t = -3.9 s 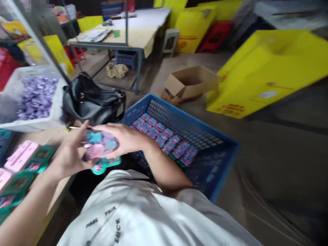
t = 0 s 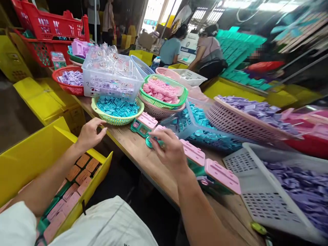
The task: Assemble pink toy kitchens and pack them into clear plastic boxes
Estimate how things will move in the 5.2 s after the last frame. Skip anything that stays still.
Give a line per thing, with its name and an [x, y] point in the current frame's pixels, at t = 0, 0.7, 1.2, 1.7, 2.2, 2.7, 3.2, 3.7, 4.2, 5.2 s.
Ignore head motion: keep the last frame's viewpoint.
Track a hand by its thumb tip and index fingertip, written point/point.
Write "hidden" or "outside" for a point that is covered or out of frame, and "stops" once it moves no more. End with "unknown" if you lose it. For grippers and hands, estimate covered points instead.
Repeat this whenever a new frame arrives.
pink and teal toy kitchen: [220, 179] [220, 179] [220, 179] [220, 179] [220, 179] [220, 179] [226, 173] [233, 179] [231, 173] [218, 171]
small blue plastic disc: hidden hidden hidden [169, 157] [191, 171] [192, 171] [260, 180] [246, 178] [246, 180] [247, 182]
left hand: [109, 128]/[110, 124] [119, 114]/[121, 113] [126, 109]/[127, 109] [171, 158]/[167, 155] [198, 173]/[188, 168] [201, 177]/[190, 171] [238, 180]/[232, 175] [236, 174]/[237, 174] [231, 186]/[239, 182] [122, 115]/[120, 114]
right hand: [152, 138]/[147, 135] [133, 107]/[131, 106] [142, 112]/[142, 111] [174, 171]/[169, 167] [199, 171]/[188, 166] [197, 171]/[187, 165] [262, 183]/[255, 174] [251, 182]/[245, 174] [247, 187]/[243, 177] [135, 106]/[132, 104]

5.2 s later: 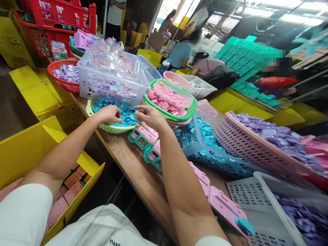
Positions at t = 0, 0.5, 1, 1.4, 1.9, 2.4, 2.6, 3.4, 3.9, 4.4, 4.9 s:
pink and teal toy kitchen: [227, 213] [221, 203] [259, 239] stops
pink and teal toy kitchen: [200, 179] [200, 179] [200, 179] [205, 177] [203, 178] [197, 178] [196, 176] [197, 175] [212, 193] [224, 198] [224, 198]
pink and teal toy kitchen: [155, 154] [155, 154] [155, 154] [155, 154] [155, 154] [155, 154] [155, 154] [177, 156] [189, 174] [198, 181] [198, 181]
small blue plastic disc: hidden hidden [143, 106] [189, 150] [207, 178] [210, 178] [212, 177] [229, 200] stops
right hand: [136, 114]/[132, 111] [217, 189]/[217, 185] [210, 181]/[207, 180] [213, 176]/[210, 166] [236, 181]/[227, 173] [218, 182]/[211, 174] [223, 184]/[215, 175] [200, 183]/[207, 173] [209, 197]/[215, 182] [163, 142]/[159, 134] [135, 115]/[131, 111]

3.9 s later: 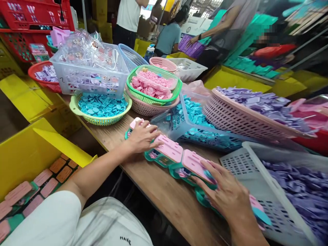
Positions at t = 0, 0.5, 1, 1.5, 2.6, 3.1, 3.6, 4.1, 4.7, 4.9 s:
pink and teal toy kitchen: [196, 169] [204, 170] stops
pink and teal toy kitchen: [165, 152] [159, 152] [159, 152] [159, 152] [177, 153] [182, 153] [177, 151] [172, 149] stops
small blue plastic disc: hidden hidden hidden [157, 160] [183, 203] [184, 200] [184, 201] [183, 201] [182, 161] [182, 149]
left hand: [162, 143]/[159, 134] [108, 111]/[106, 107] [105, 108]/[103, 106] [129, 109]/[132, 106] [172, 156]/[178, 153] [185, 155]/[183, 155] [184, 152]/[183, 152] [174, 155]/[182, 156] [169, 154]/[179, 153] [168, 154]/[179, 154]
right hand: [194, 173]/[198, 158] [142, 127]/[139, 120] [119, 107]/[116, 104] [158, 159]/[153, 150] [184, 208]/[179, 194] [186, 203]/[180, 192] [187, 204]/[181, 193] [186, 202]/[179, 192] [183, 145]/[177, 141] [185, 148]/[177, 143]

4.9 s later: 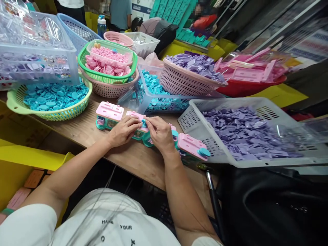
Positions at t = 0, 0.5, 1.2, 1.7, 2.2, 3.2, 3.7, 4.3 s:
pink and teal toy kitchen: [109, 115] [109, 115] [109, 115] [109, 115] [109, 115] [108, 118] [107, 115] [111, 122]
small blue plastic disc: [144, 122] [140, 128] [143, 119] stops
small blue plastic disc: hidden hidden hidden hidden hidden [98, 111] [95, 105] [118, 102]
left hand: [134, 130]/[142, 127] [119, 122]/[124, 120] [60, 108]/[63, 107] [57, 99]/[55, 95] [55, 87]/[58, 87] [102, 112]/[104, 107] [102, 107]/[100, 106] [119, 106]/[117, 104]
right hand: [145, 120]/[139, 118] [144, 131]/[138, 124] [73, 109]/[72, 109] [72, 107]/[72, 105] [81, 87]/[78, 78] [114, 111]/[114, 113] [113, 113]/[114, 116] [120, 105]/[116, 100]

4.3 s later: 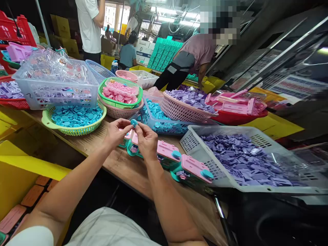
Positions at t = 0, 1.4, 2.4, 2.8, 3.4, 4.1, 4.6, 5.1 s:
pink and teal toy kitchen: [196, 171] [196, 171] [198, 161] [198, 165] stops
pink and teal toy kitchen: [168, 156] [168, 156] [167, 147] [175, 150] [170, 153] stops
pink and teal toy kitchen: [126, 139] [126, 132] [145, 126] stops
small purple plastic piece: hidden hidden hidden hidden [241, 136] [211, 151] stops
right hand: [135, 125]/[131, 121] [130, 129]/[126, 130] [187, 148]/[187, 145] [273, 156]/[264, 152] [241, 135]/[240, 134] [209, 155]/[208, 156] stops

